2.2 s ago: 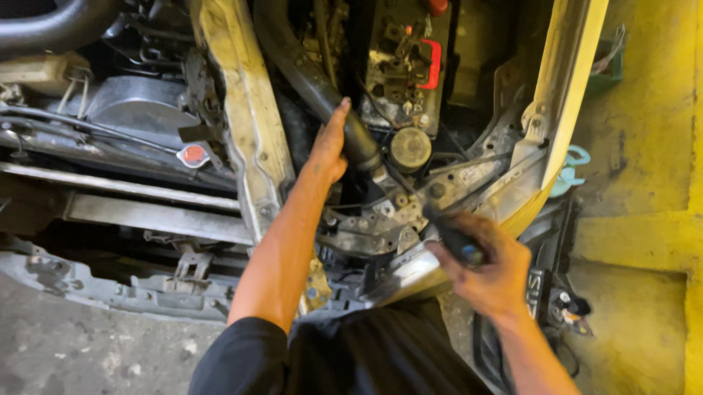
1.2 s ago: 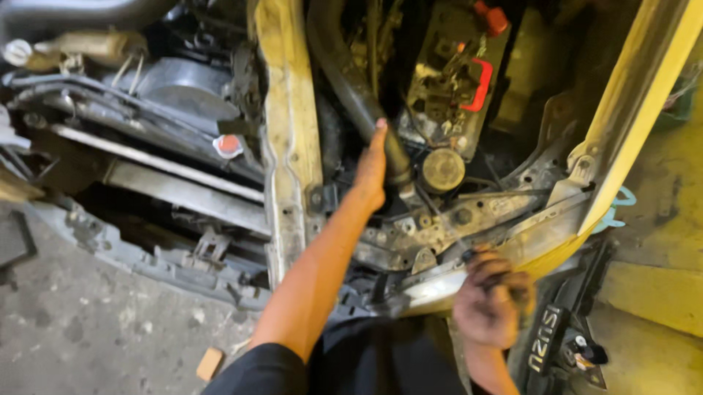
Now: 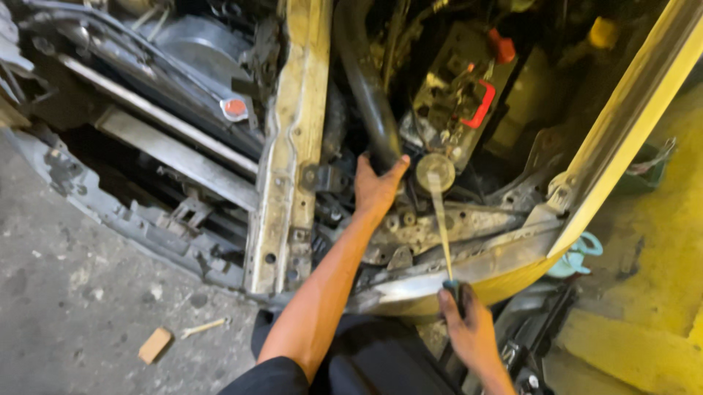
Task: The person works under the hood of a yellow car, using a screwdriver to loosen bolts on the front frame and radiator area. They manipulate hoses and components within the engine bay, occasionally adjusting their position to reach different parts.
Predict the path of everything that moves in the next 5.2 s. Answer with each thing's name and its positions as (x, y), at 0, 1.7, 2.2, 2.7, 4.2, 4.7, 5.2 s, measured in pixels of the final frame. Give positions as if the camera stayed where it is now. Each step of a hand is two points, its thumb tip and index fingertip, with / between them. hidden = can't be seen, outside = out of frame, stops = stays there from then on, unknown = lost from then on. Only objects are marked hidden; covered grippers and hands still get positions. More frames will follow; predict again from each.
long screwdriver with dark handle: (448, 269) hidden hidden outside hidden hidden hidden
left hand: (407, 158)/(376, 149) (393, 101)/(363, 93) (392, 98)/(364, 91) (391, 99)/(345, 87) outside outside outside

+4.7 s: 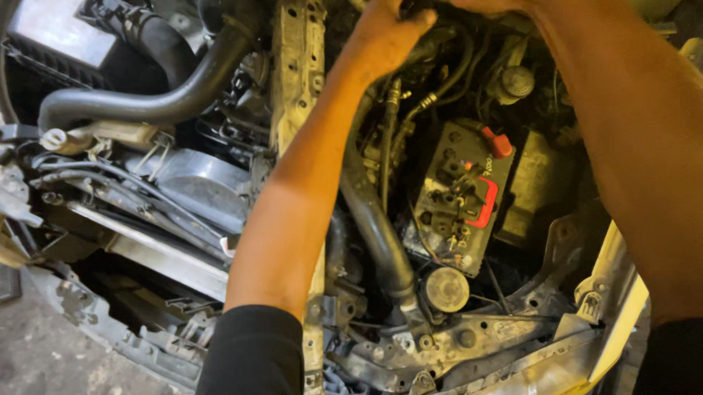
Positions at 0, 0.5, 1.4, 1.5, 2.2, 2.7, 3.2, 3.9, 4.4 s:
long screwdriver with dark handle: hidden hidden hidden hidden (549, 187) (495, 160) (470, 144) (484, 159) (484, 159)
curved black intake pipe: (355, 187) (357, 191) (361, 195) (358, 190) (347, 186) (352, 194) (357, 193) (364, 193) (369, 200)
left hand: (441, 16)/outside (445, 22)/outside (459, 35)/outside (439, 40)/outside (370, 126)/(333, 86) (364, 141)/(324, 106) (358, 136)/(331, 117) (363, 124)/(341, 120) (361, 133)/(340, 127)

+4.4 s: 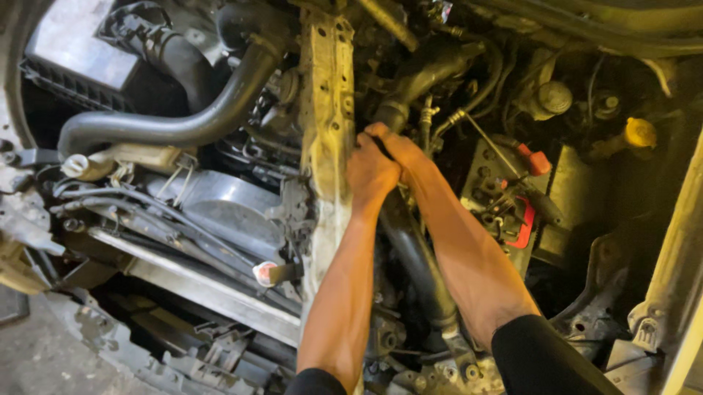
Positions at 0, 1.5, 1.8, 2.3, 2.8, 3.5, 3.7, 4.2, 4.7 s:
curved black intake pipe: (397, 217) (397, 222) (397, 225) (402, 223) (387, 190) (398, 173) (384, 181) (386, 182) (358, 184)
left hand: (390, 150)/(367, 144) (394, 163)/(362, 146) (394, 164)/(360, 145) (398, 168)/(342, 144) (438, 229)/(399, 205) (428, 221)/(418, 208) (422, 211)/(401, 200) (415, 215)/(413, 213) (398, 215)/(384, 209)
right hand: (369, 128)/(364, 139) (369, 131)/(365, 142) (367, 125)/(363, 138) (385, 147)/(376, 142) (431, 286)/(440, 248) (394, 270)/(436, 236) (396, 273)/(428, 227) (458, 264)/(463, 249) (475, 318)/(484, 313)

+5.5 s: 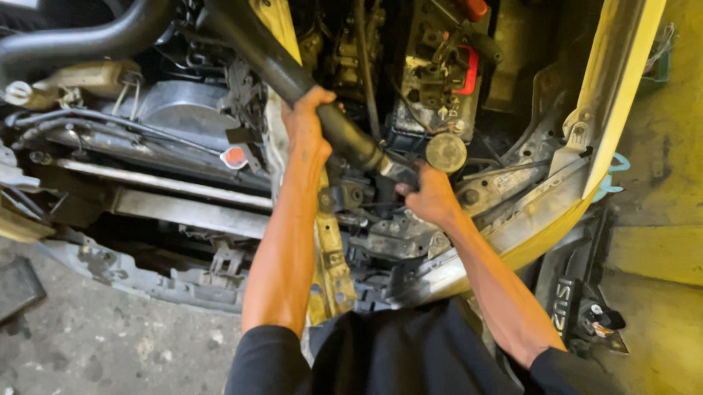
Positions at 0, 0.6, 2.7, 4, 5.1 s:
curved black intake pipe: (281, 72) (313, 64) outside (307, 11) (307, 11)
left hand: (327, 93)/(312, 86) (337, 88)/(334, 80) outside (316, 148)/(310, 144) (355, 177)/(349, 174)
right hand: (401, 189)/(404, 164) (402, 188)/(403, 157) (367, 116)/(395, 71) (421, 67)/(423, 65) (446, 144)/(451, 145)

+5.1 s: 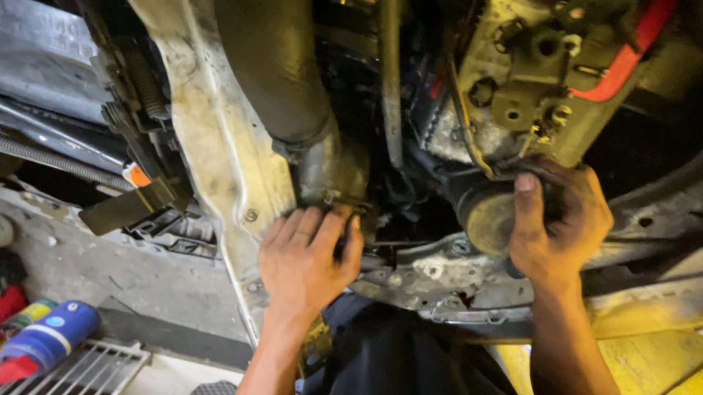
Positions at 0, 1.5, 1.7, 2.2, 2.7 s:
left hand: (354, 216)/(345, 209) (425, 164)/(416, 156) (427, 165)/(416, 157) (431, 170)/(417, 159) (339, 267)/(338, 235)
right hand: (524, 173)/(534, 169) (567, 271)/(577, 265) (573, 268)/(584, 261) (604, 302)/(614, 289) (511, 254)/(523, 231)

